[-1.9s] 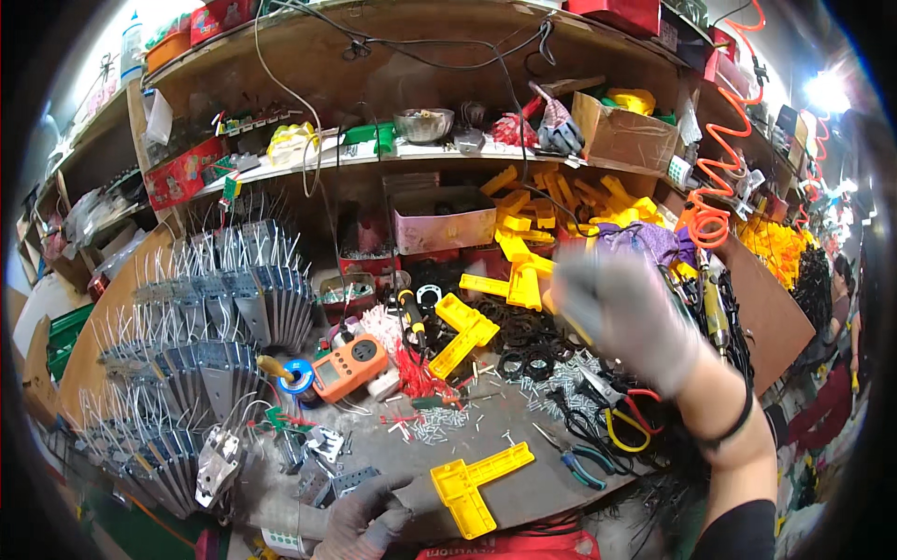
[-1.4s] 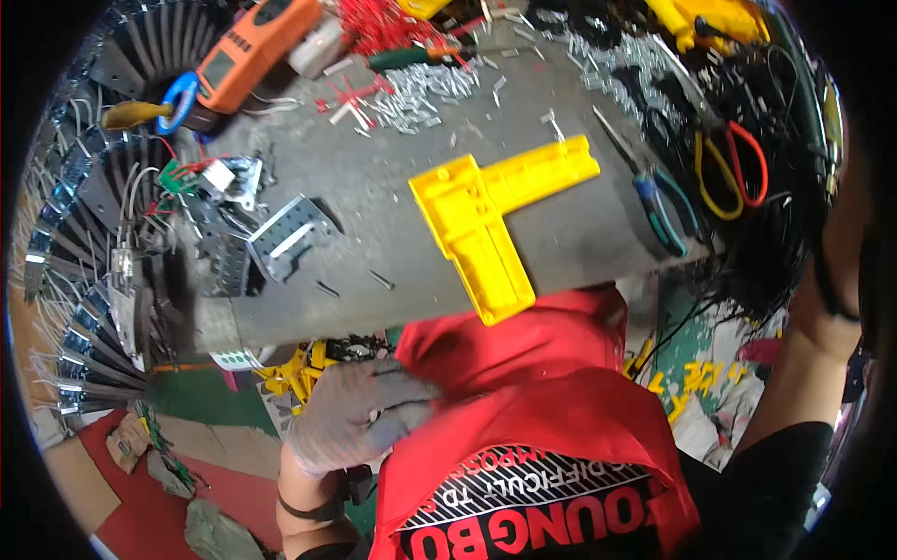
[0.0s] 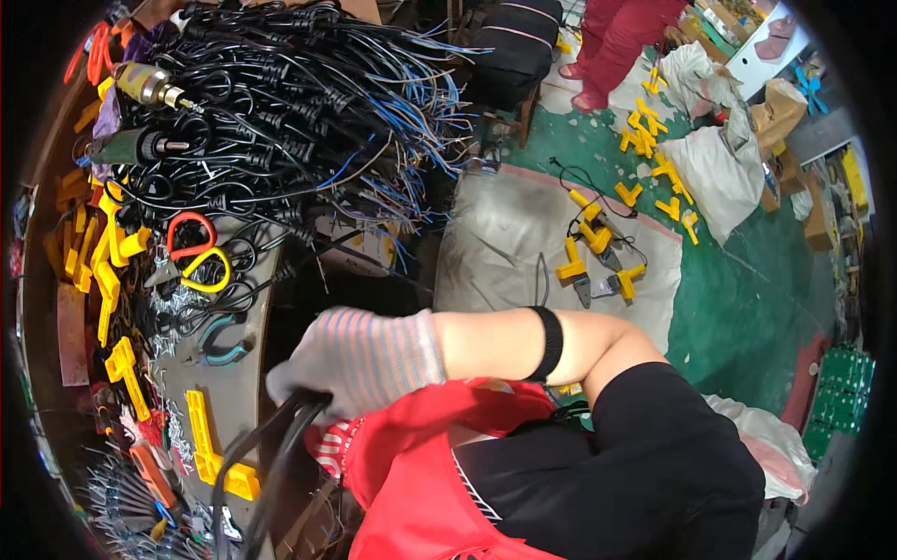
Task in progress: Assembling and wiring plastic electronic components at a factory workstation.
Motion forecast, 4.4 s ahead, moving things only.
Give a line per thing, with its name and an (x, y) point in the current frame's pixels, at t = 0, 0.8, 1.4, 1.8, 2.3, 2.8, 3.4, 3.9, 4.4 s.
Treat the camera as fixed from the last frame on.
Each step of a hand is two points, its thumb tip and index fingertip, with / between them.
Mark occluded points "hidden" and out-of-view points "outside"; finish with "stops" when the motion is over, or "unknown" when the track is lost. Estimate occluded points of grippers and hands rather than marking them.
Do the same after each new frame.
black power cord bundle: (266, 462) outside (192, 540) (295, 486) (341, 452) (340, 425) (296, 382) (306, 351) (308, 345)
left hand: outside/(295, 534) outside/(134, 553) outside/(209, 541) (376, 547)/(324, 460) (373, 491)/(347, 419) (344, 415)/(355, 410) (317, 388)/(336, 394) (333, 384)/(336, 376) (319, 383)/(320, 373)
right hand: (320, 416)/(300, 396) (236, 424)/(245, 394) (298, 398)/(296, 390) (382, 499)/(364, 488) (318, 437)/(295, 434) (363, 387)/(349, 387) (316, 377)/(299, 383) (334, 370)/(322, 369) (325, 352)/(317, 346)

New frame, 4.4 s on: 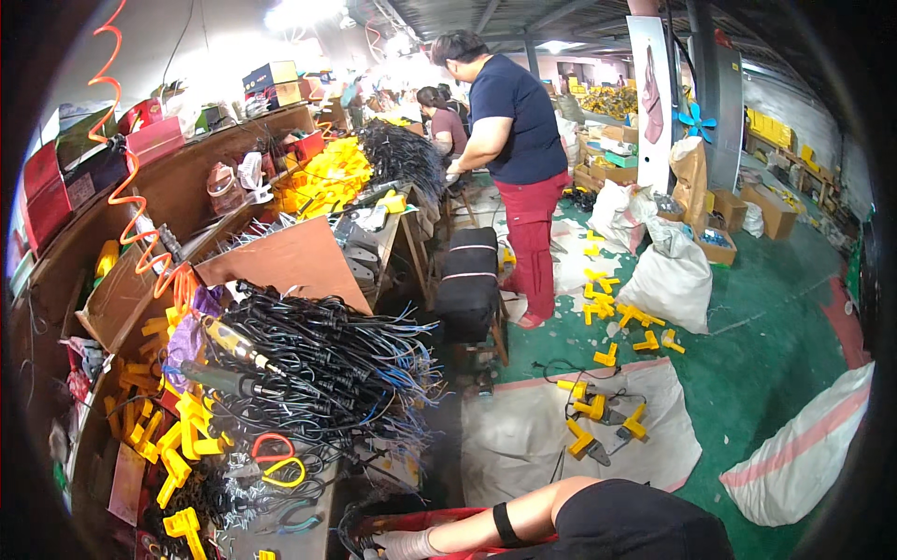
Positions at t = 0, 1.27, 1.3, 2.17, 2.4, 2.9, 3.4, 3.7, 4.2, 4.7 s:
black power cord bundle: (359, 535) (366, 553) outside outside outside outside outside outside outside outside
left hand: (371, 549)/(371, 547) (341, 558)/outside outside outside outside outside outside outside outside outside
right hand: (373, 545)/(366, 542) outside/(381, 555) outside/(379, 558) outside outside outside outside outside (300, 540)/(294, 533) outside/(317, 558)

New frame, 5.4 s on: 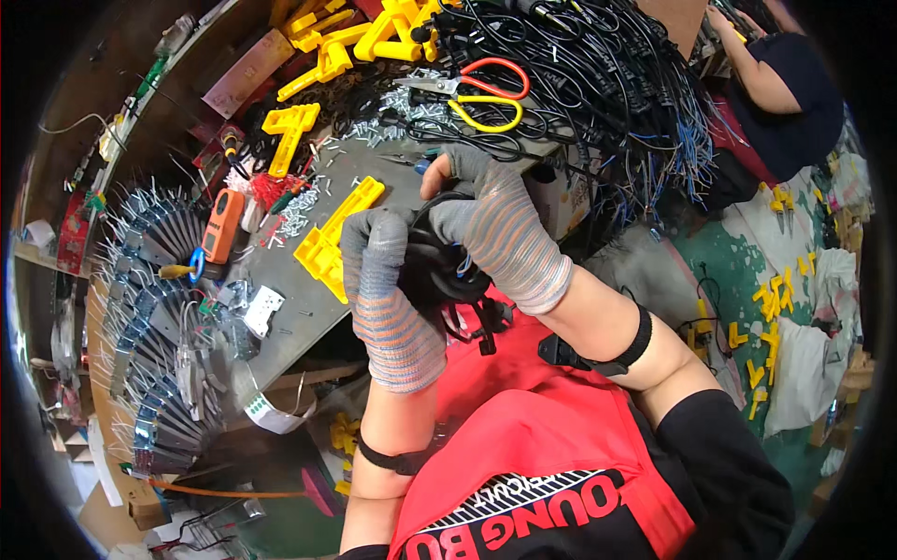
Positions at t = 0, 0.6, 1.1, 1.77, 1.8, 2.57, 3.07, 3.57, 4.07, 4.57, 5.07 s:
black power cord bundle: (446, 263) (459, 249) (401, 248) (409, 172) (409, 173) (342, 238) outside (425, 510) hidden hidden hidden
yellow T-shaped plastic housing: (328, 241) (328, 241) (328, 241) (328, 241) (328, 241) (328, 241) (328, 241) (328, 241) (328, 241) (328, 241) (335, 157)
left hand: (382, 229)/(396, 213) (469, 250)/(431, 228) (409, 258)/(396, 212) (437, 187)/(420, 144) (430, 178)/(416, 140) (429, 343)/(387, 268) outside/(245, 536) (409, 522)/(417, 517) (502, 532)/(499, 541) (265, 401)/(250, 391) (299, 338)/(296, 307)
right hand: (433, 213)/(426, 203) (451, 204)/(448, 189) (439, 178)/(436, 163) (464, 188)/(459, 164) (467, 173)/(460, 149) (415, 72)/(383, 59) (342, 138)/(320, 160) (304, 352)/(310, 320) (346, 403)/(329, 391) (377, 215)/(347, 189) (386, 169)/(399, 199)

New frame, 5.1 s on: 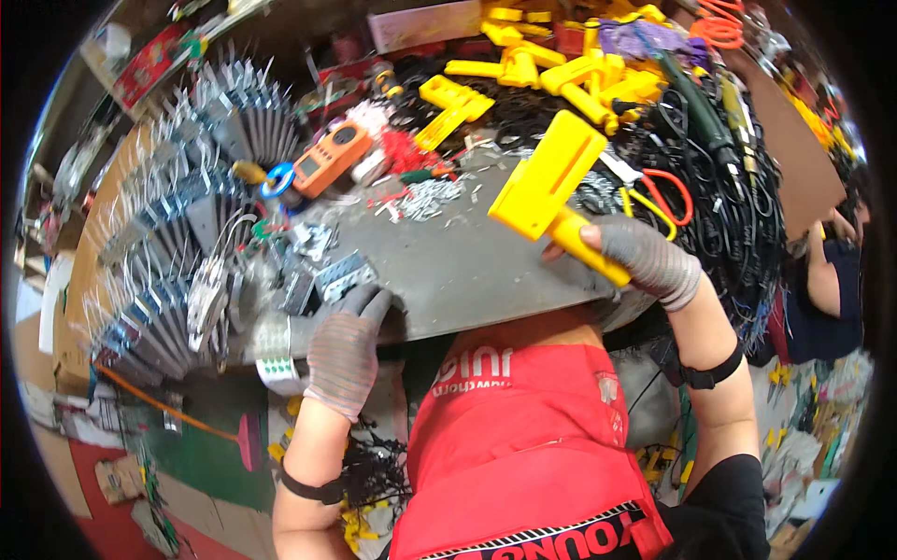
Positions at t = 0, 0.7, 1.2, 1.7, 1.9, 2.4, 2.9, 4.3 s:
yellow T-shaped plastic housing: (549, 189) (604, 208) (753, 410) (787, 503) hidden hidden hidden hidden
perforated metal bracket: (345, 276) (345, 276) (345, 276) (345, 276) (345, 276) (345, 276) (345, 276) (62, 210)
left hand: (368, 323)/(382, 291) (380, 328)/(396, 310) (377, 300)/(386, 291) (391, 300)/(400, 280) (355, 319)/(361, 293) (407, 307)/(404, 296) (418, 317)/(414, 306) (48, 201)/(61, 199)
right hand: (583, 231)/(557, 253) (645, 264)/(598, 277) (724, 416)/(725, 400) (768, 495)/(765, 489) (749, 403)/(745, 397) (541, 387)/(529, 378) (409, 282)/(402, 254) (314, 64)/(318, 85)

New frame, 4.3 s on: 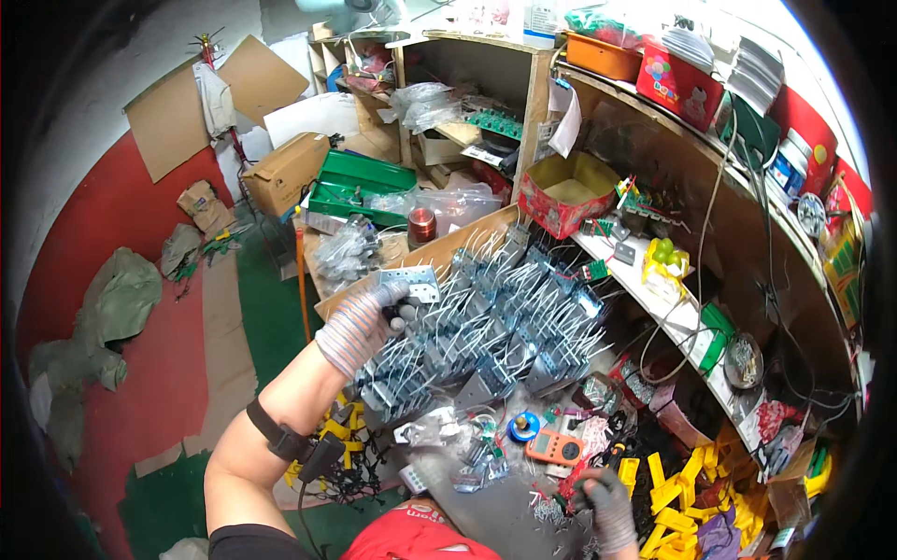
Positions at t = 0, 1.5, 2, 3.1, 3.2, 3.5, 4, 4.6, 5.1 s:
perforated metal bracket: (411, 284) (292, 284) (293, 308) (300, 313) (298, 314) (299, 299) (405, 392) (395, 528) (394, 527)
green circuit board panel: (493, 122) (481, 93) (470, 109) (459, 115) (459, 115) (459, 115) hidden hidden hidden
red plastic bowl: hidden (469, 117) (469, 117) (465, 92) (460, 93) (406, 137) (405, 416) (396, 523) (409, 523)
small metal plate with white part: (496, 470) (496, 470) (496, 470) (496, 470) (496, 470) (496, 470) (496, 470) (496, 470) (474, 483)
left hand: (408, 285)/(418, 287) (292, 275)/(301, 285) (296, 308)/(305, 310) (302, 308)/(314, 313) (303, 307)/(315, 313) (299, 296)/(304, 305) (391, 410)/(409, 377) (380, 543)/(387, 511) (391, 537)/(389, 517)
right hand: (588, 481)/(581, 475) (483, 98)/(477, 101) (485, 118)/(477, 126) (519, 107)/(510, 115) (514, 110)/(501, 116) (474, 176)/(456, 190) (433, 446)/(416, 441) (442, 545)/(440, 539) (464, 486)/(476, 446)

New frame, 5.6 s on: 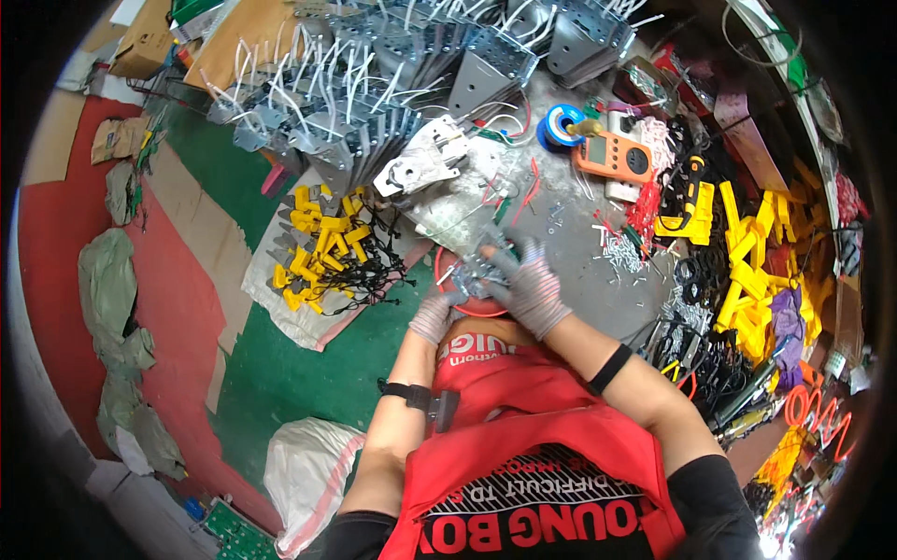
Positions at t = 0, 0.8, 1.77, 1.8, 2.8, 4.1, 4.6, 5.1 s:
red plastic bowl: (474, 280) (470, 288) (466, 288) (466, 289) (462, 294) (463, 301) stops
dark perforated metal bracket: (474, 277) (454, 305) (448, 309) (448, 309) (442, 316) stops
small green circuit board with wires: (502, 213) (479, 230) (479, 230) (479, 230) (467, 259) (468, 304) stops
short red wires: (531, 182) (531, 182) (531, 182) (531, 182) (531, 182) (529, 208) (541, 206) (539, 203)
left hand: (469, 297)/(467, 266) (459, 304)/(451, 272) (451, 305)/(445, 277) (450, 305)/(445, 278) (446, 305)/(443, 287) (444, 318)/(445, 295) (441, 319)/(443, 293) (440, 309)/(443, 294)
right hand: (490, 286)/(486, 249) (542, 229)/(546, 216) (533, 188)/(540, 177) (534, 190)/(540, 179) (476, 248)/(494, 235) (534, 225)/(545, 216) (557, 206)/(568, 197) (542, 220)/(551, 207)

